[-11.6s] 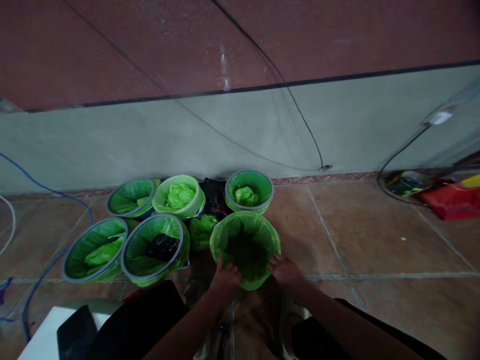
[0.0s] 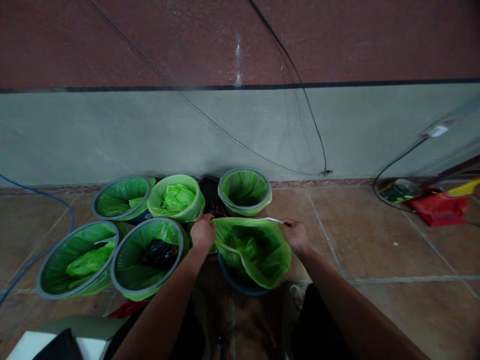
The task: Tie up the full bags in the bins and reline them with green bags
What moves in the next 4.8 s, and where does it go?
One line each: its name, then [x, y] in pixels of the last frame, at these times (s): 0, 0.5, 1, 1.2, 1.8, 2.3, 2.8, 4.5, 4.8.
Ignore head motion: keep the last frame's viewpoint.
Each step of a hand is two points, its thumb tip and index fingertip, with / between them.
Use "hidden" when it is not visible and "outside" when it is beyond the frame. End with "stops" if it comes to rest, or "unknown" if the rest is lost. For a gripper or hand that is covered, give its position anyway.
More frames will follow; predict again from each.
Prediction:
filled green drawstring bag: [252, 252] [252, 251] [252, 249] [252, 250] [240, 246] [242, 253] [251, 255] [249, 251] [250, 261]
left hand: [211, 223]/[213, 219] [222, 235]/[207, 225] [237, 267]/[242, 265] [237, 260]/[238, 266] [233, 222]/[226, 232] [248, 221]/[242, 225] [245, 234]/[249, 230] [270, 250]/[272, 260] [258, 233]/[260, 247]

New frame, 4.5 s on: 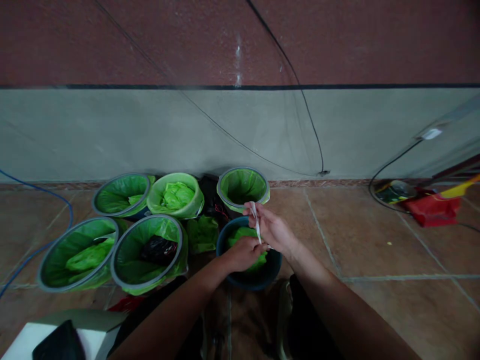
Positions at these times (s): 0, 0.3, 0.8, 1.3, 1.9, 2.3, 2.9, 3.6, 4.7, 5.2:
filled green drawstring bag: [246, 246] [247, 256] [245, 255] [248, 254] [247, 256] [246, 252] [243, 253] [246, 255] [243, 256] [241, 256]
left hand: [266, 246]/[268, 255] [255, 230]/[257, 243] [250, 234]/[250, 237] [251, 236]/[259, 232] [251, 231]/[256, 231] [249, 234]/[251, 237] [247, 230]/[247, 237] [257, 234]/[258, 239] [249, 225]/[250, 233] [243, 222]/[243, 232]
right hand: [256, 205]/[246, 209] [252, 224]/[252, 222] [254, 237]/[253, 231] [257, 218]/[254, 219] [253, 228]/[251, 230] [273, 214]/[270, 224] [271, 218]/[268, 223] [258, 228]/[251, 211] [244, 236]/[240, 228] [246, 234]/[243, 241]

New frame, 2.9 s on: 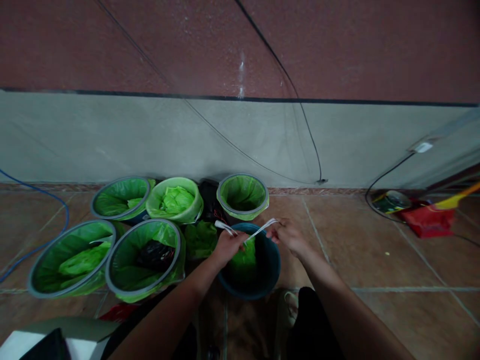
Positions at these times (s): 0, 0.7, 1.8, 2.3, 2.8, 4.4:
left hand: [246, 237]/[246, 244] [256, 242]/[257, 246] [249, 232]/[250, 240] [242, 229]/[243, 238] [240, 243]/[243, 237] [231, 257]/[233, 248]
right hand: [271, 225]/[268, 231] [258, 235]/[251, 218] [244, 243]/[239, 235] [246, 240]/[242, 248] [246, 246]/[246, 247] [261, 236]/[258, 232]

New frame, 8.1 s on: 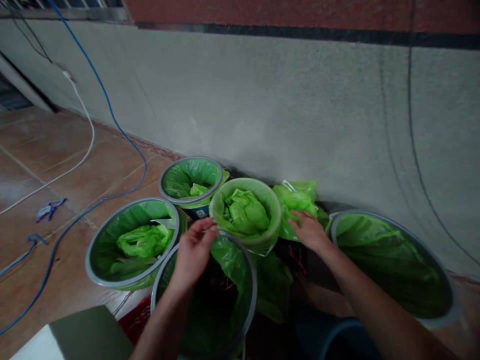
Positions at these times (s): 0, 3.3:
left hand: [219, 229]/[213, 223] outside

